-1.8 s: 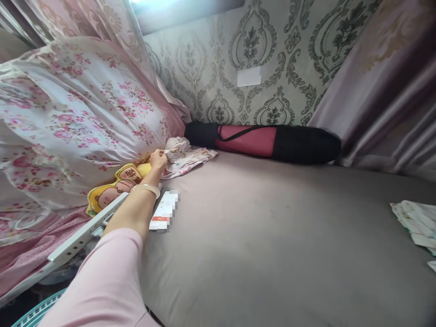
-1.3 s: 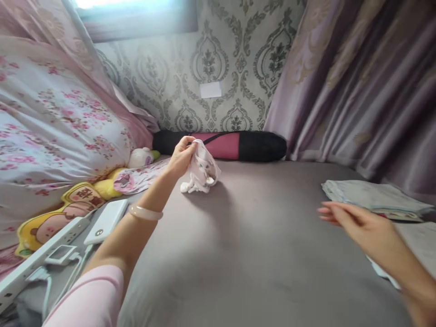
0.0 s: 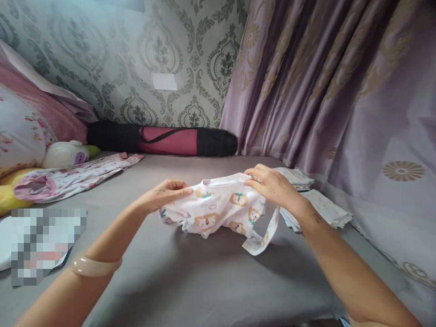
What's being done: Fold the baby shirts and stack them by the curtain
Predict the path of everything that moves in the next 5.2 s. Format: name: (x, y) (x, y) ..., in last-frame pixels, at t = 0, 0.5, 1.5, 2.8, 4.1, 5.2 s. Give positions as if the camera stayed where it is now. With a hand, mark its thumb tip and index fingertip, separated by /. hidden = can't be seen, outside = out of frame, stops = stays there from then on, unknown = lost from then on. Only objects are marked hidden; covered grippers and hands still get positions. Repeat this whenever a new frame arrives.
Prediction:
white lion-print baby shirt: (219, 206) (210, 145) (194, 199) (196, 210) (199, 211) (198, 204)
left hand: (194, 189)/(190, 195) (167, 113)/(169, 118) (111, 116)/(112, 111) (189, 170)/(187, 172) (209, 174)/(208, 176) (166, 177)/(168, 177)
right hand: (246, 181)/(243, 178) (247, 132)/(241, 129) (269, 146)/(266, 142) (214, 174)/(218, 177) (270, 186)/(268, 186) (239, 185)/(239, 176)

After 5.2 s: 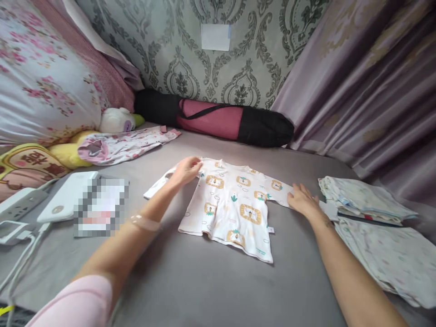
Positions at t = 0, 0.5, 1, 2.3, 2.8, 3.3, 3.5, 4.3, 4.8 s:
left hand: (201, 165)/(202, 164) (162, 189)/(155, 193) (139, 154)/(140, 156) (189, 222)/(174, 231) (187, 223)/(173, 218) (180, 228)/(175, 227) (180, 222)/(173, 223) (281, 247)/(275, 221) (218, 193)/(218, 185)
right hand: (285, 192)/(287, 179) (212, 166)/(206, 159) (198, 166)/(203, 159) (272, 240)/(276, 254) (270, 254)/(277, 262) (270, 261)/(267, 261) (271, 251)/(270, 258) (279, 200)/(270, 197) (231, 191)/(237, 181)

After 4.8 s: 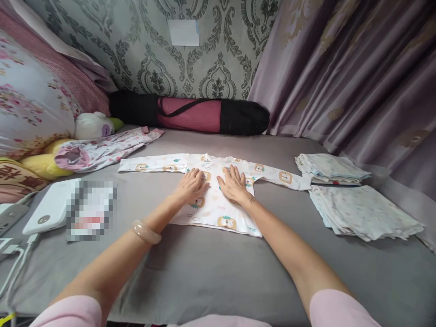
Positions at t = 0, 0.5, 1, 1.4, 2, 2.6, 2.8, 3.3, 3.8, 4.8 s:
left hand: (206, 182)/(206, 174) (198, 215)/(200, 194) (215, 189)/(213, 181) (218, 193)/(214, 180) (210, 188)/(204, 177) (218, 190)/(206, 177) (222, 192)/(212, 178) (218, 192)/(211, 179) (207, 216)/(203, 196) (249, 174)/(251, 167)
right hand: (218, 178)/(224, 169) (222, 224)/(216, 205) (229, 184)/(233, 171) (225, 173)/(231, 165) (203, 165)/(200, 157) (219, 164)/(228, 154) (222, 166)/(232, 159) (223, 198)/(223, 183) (227, 221)/(223, 204) (306, 170)/(307, 173)

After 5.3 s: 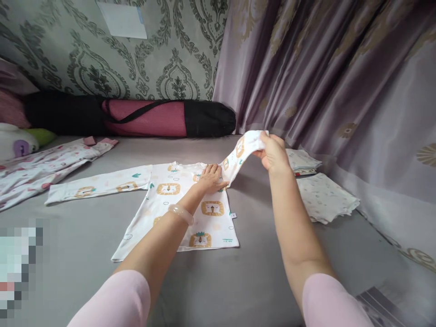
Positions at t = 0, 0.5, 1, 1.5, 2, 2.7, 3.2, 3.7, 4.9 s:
left hand: (227, 183)/(221, 167) (217, 182)/(218, 171) (167, 156)/(176, 164) (168, 172)/(163, 164) (175, 176)/(178, 162) (185, 175)/(177, 167) (184, 174)/(168, 166) (185, 174)/(164, 167) (51, 159)/(48, 162)
right hand: (260, 133)/(257, 135) (218, 137)/(215, 140) (179, 159)/(179, 163) (186, 174)/(182, 169) (179, 181)/(181, 167) (201, 175)/(209, 165) (207, 173)/(219, 165) (207, 172)/(221, 165) (146, 177)/(153, 166)

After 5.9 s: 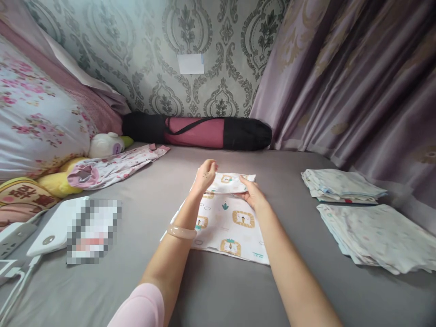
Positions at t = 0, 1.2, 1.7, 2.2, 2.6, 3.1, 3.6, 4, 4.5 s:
left hand: (213, 164)/(217, 163) (209, 177)/(210, 170) (213, 180)/(207, 173) (213, 181)/(205, 173) (213, 185)/(205, 175) (200, 227)/(203, 208) (176, 256)/(185, 236) (160, 251)/(175, 248) (167, 241)/(172, 244)
right hand: (240, 175)/(236, 178) (242, 179)/(238, 172) (216, 186)/(217, 177) (230, 188)/(234, 178) (236, 192)/(238, 182) (232, 235)/(229, 215) (257, 273)/(244, 251) (277, 267)/(254, 256) (277, 263)/(257, 260)

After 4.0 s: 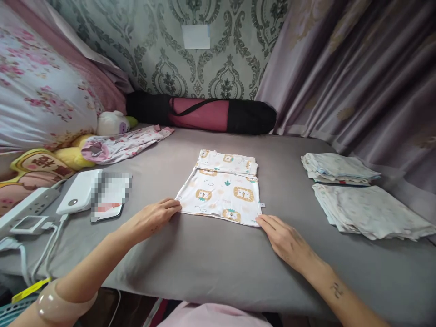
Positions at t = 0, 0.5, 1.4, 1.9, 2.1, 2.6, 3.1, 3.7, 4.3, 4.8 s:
white lion-print baby shirt: (223, 186) (225, 185) (225, 185) (228, 193) (229, 185) (229, 177) stops
left hand: (172, 214)/(184, 213) (177, 206)/(182, 210) (172, 206)/(186, 206) unknown
right hand: (272, 230)/(253, 222) (273, 227)/(256, 225) (286, 226)/(266, 220) (284, 224)/(274, 221) (277, 193)/(273, 192) (265, 165)/(260, 164) (261, 164)/(260, 163) (240, 174)/(246, 165) (219, 173)/(225, 163) (220, 174)/(224, 164)

